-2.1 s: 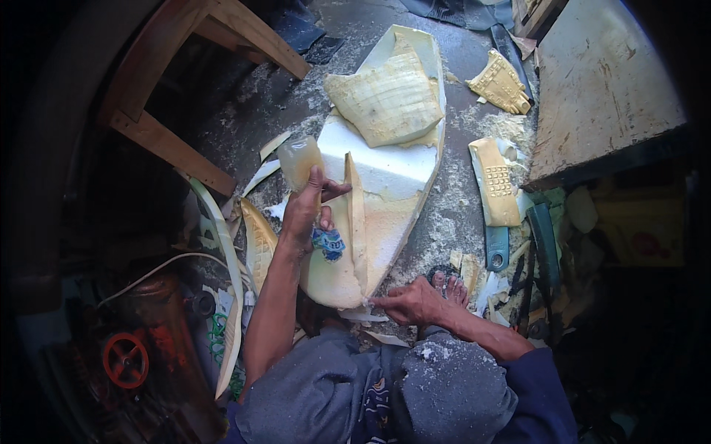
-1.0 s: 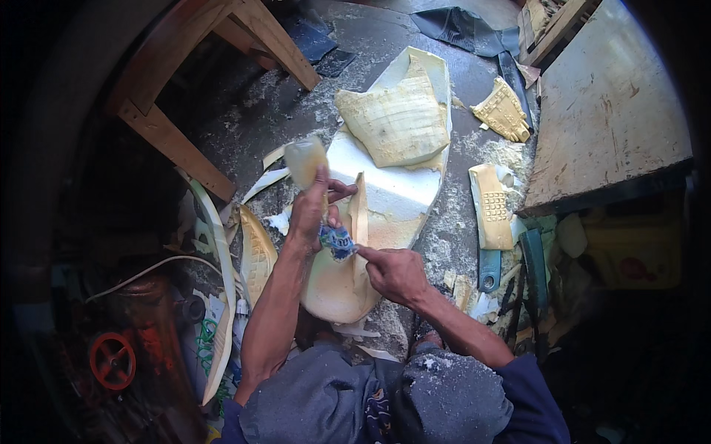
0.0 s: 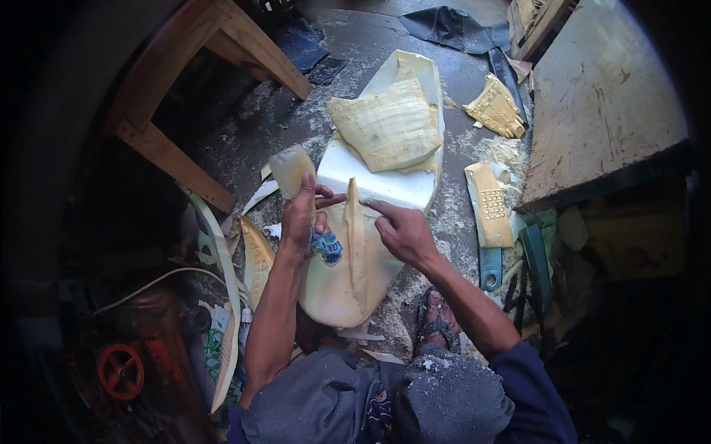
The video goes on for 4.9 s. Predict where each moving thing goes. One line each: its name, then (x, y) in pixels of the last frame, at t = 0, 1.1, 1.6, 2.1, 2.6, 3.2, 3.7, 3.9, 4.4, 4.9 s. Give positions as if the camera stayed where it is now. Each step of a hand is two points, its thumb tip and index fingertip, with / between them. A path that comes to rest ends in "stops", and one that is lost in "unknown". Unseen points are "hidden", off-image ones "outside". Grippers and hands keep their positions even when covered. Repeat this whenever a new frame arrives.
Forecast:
plastic glue bottle with blue label: (304, 202) (314, 205) (274, 207) (273, 217) (277, 226) (266, 228) stops
left hand: (304, 172)/(325, 195) (319, 178)/(333, 199) (251, 181)/(284, 196) (238, 190)/(274, 204) (255, 197)/(286, 217) (245, 197)/(275, 214) (252, 199)/(280, 219) (250, 199)/(278, 217) (250, 200)/(279, 218) (245, 203)/(279, 217)
right hand: (380, 221)/(364, 202) (369, 276)/(353, 259) (384, 288)/(365, 264) (353, 285)/(334, 250) (428, 237)/(419, 219) (424, 238)/(416, 219) (412, 250)/(406, 230) (415, 260)/(411, 236) (416, 246)/(419, 219) (409, 247)/(408, 222)

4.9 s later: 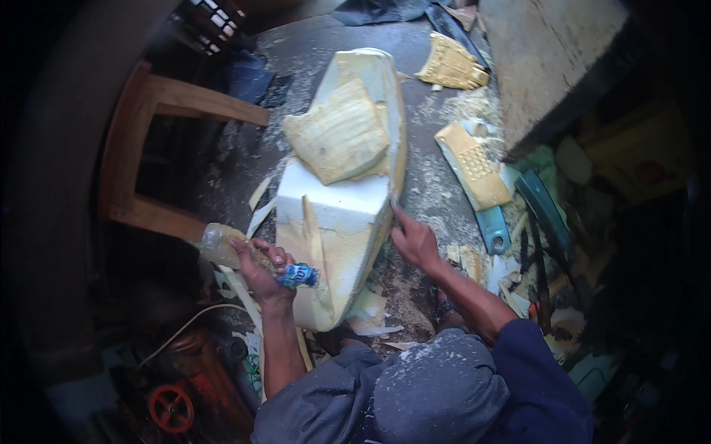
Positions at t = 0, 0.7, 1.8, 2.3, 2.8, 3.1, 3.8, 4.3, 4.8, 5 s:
plastic glue bottle with blue label: (256, 258) (261, 259) (300, 198) (306, 300) (332, 310) (312, 311) (220, 302) (249, 284) (294, 283) (295, 284)
narrow tapered foam strip: (314, 250) (314, 250) (312, 270) (304, 255) (325, 252) (319, 257) (312, 261) (312, 261) (321, 264) (323, 264)
left hand: (228, 243)/(260, 245) (239, 244)/(270, 249) (308, 207)/(300, 202) (313, 302)/(302, 284) (333, 323)/(328, 304) (321, 332)/(316, 313) (187, 296)/(217, 298) (235, 269)/(263, 278) (299, 268)/(312, 279) (300, 268)/(313, 279)
right hand: (399, 234)/(393, 209) (354, 310)/(327, 281) (395, 253)/(376, 239) (396, 233)/(377, 212) (358, 235)/(341, 217) (360, 253)/(342, 239) (309, 328)/(287, 293) (341, 276)/(315, 250) (353, 244)/(341, 212) (353, 250)/(340, 222)

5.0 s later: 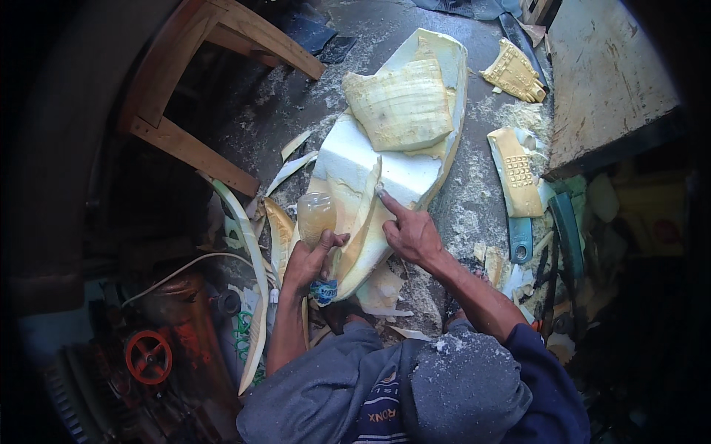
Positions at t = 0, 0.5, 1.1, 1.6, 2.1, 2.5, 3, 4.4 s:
plastic glue bottle with blue label: (319, 244) (318, 251) (314, 252) (282, 238) (320, 227) (311, 234) (249, 250) hidden
narrow tapered foam strip: (362, 228) (361, 226) (363, 228) (364, 224) (368, 221) (366, 218) (357, 248) (445, 213)
left hand: (330, 229)/(337, 244) (328, 235)/(336, 251) (324, 238)/(332, 255) (268, 218)/(300, 225) (323, 210)/(343, 217) (311, 217)/(336, 222) (248, 245)/(253, 242) (310, 251)/(314, 251)
right hand: (389, 223)/(381, 191) (377, 273)/(361, 241) (360, 313)/(336, 287) (388, 219)/(384, 184) (395, 217)/(387, 178) (397, 185)/(387, 153) (370, 219)/(323, 208) (463, 220)/(463, 201)

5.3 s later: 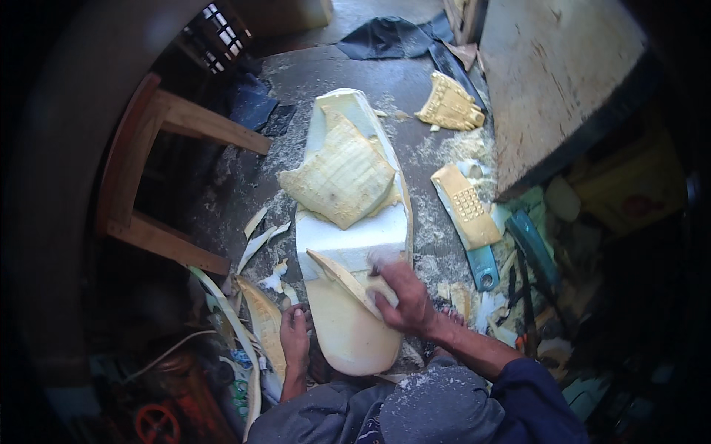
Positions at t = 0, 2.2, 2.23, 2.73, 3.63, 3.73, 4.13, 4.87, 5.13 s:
large foam motorcycle seat: (353, 235) (353, 235) (353, 235) (353, 235) (353, 235) (353, 235) (363, 232) (296, 223) (285, 212)
narrow tapered foam strip: (350, 284) (358, 302) (359, 302) (351, 292) (219, 252) stops
wide ribbed foam sheet: (339, 175) (462, 369) (518, 275) (449, 330) (510, 212) (449, 401) (486, 241) (547, 177) (511, 157)
left hand: (298, 311)/(302, 306) (351, 307)/(360, 289) (353, 308)/(362, 291) (337, 307)/(348, 287) (320, 318)/(309, 294) (304, 307)/(294, 289) (342, 344)/(341, 338) (213, 266)/(232, 264) (196, 245)/(213, 248)
right hand: (371, 292)/(371, 259) (569, 271)/(564, 231) (567, 274)/(562, 233) (524, 304)/(492, 285) (525, 293)/(506, 274) (506, 352)/(476, 346) (521, 274)/(498, 258) (516, 284)/(509, 267) (534, 258)/(524, 247)

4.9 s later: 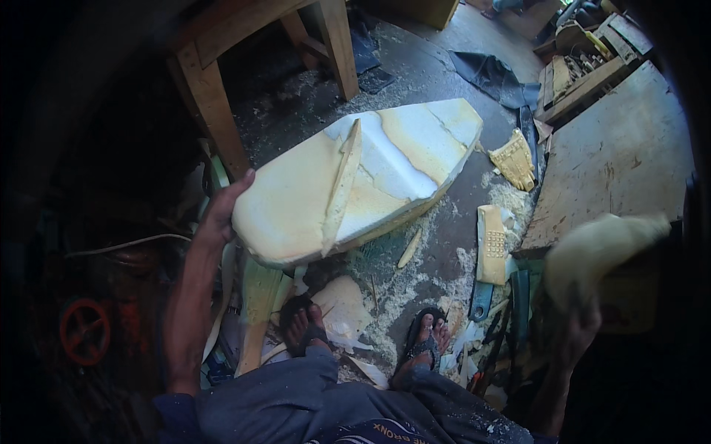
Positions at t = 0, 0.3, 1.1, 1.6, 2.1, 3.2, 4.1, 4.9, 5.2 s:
large foam motorcycle seat: (364, 178) (352, 161) (353, 142) (357, 144) (359, 161) (359, 195) (367, 208) stops
narrow tapered foam strip: (343, 185) (343, 185) (343, 185) (343, 185) (343, 185) (343, 185) (323, 260) (351, 219) (405, 234)
wide ribbed foam sheet: (598, 250) (583, 226) (437, 336) (587, 219) (422, 330) (519, 183) (402, 139) (398, 150) (398, 150)
left hand: (253, 170)/(270, 180) (241, 140)/(253, 153) (231, 134)/(240, 141) (234, 142)/(247, 155) (233, 158)/(249, 171) (243, 258)/(258, 264) (320, 271)/(335, 260) (352, 224)/(373, 206) (412, 260)/(417, 225)
right hand: (547, 312)/(549, 298) (565, 299)/(564, 288) (519, 308)/(509, 296) (549, 269)/(544, 252) (510, 278)/(499, 252) (543, 236)/(541, 204) (427, 162)/(456, 137) (450, 183)/(450, 163) (436, 245)/(422, 227)

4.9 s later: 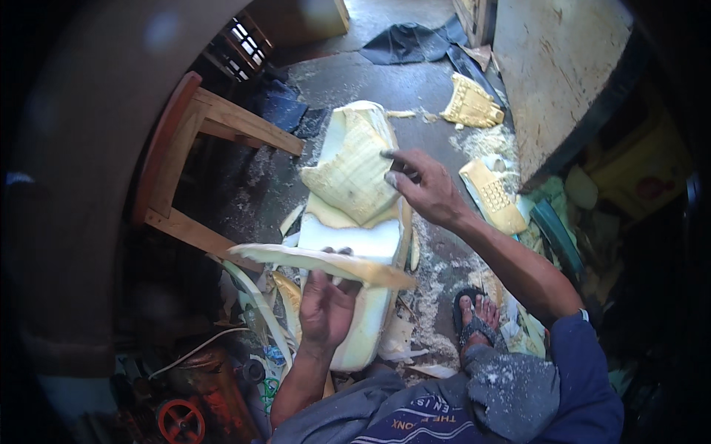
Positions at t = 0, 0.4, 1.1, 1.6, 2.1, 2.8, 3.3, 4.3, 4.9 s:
large foam motorcycle seat: (353, 235) (353, 235) (353, 235) (353, 235) (353, 235) (353, 235) (353, 235) (362, 223) (361, 223)
narrow tapered foam strip: (324, 264) (390, 247) (407, 272) (405, 272) (405, 268) (406, 267) (407, 262) (420, 230) (417, 236)
left hand: (314, 273)/(327, 249) (388, 271)/(377, 241) (393, 259)/(388, 239) (397, 252)/(384, 238) (391, 235)/(380, 234) (399, 243)/(382, 232) (392, 259)/(377, 241) (394, 232)/(396, 210) (393, 234)/(400, 218)
right hand: (393, 183)/(388, 164) (403, 248)/(389, 236) (404, 266)/(397, 264) (403, 267)/(397, 265) (401, 268)/(394, 267) (417, 258)/(414, 269) (411, 247)/(413, 239) (414, 225)/(410, 225) (409, 226)/(408, 226)

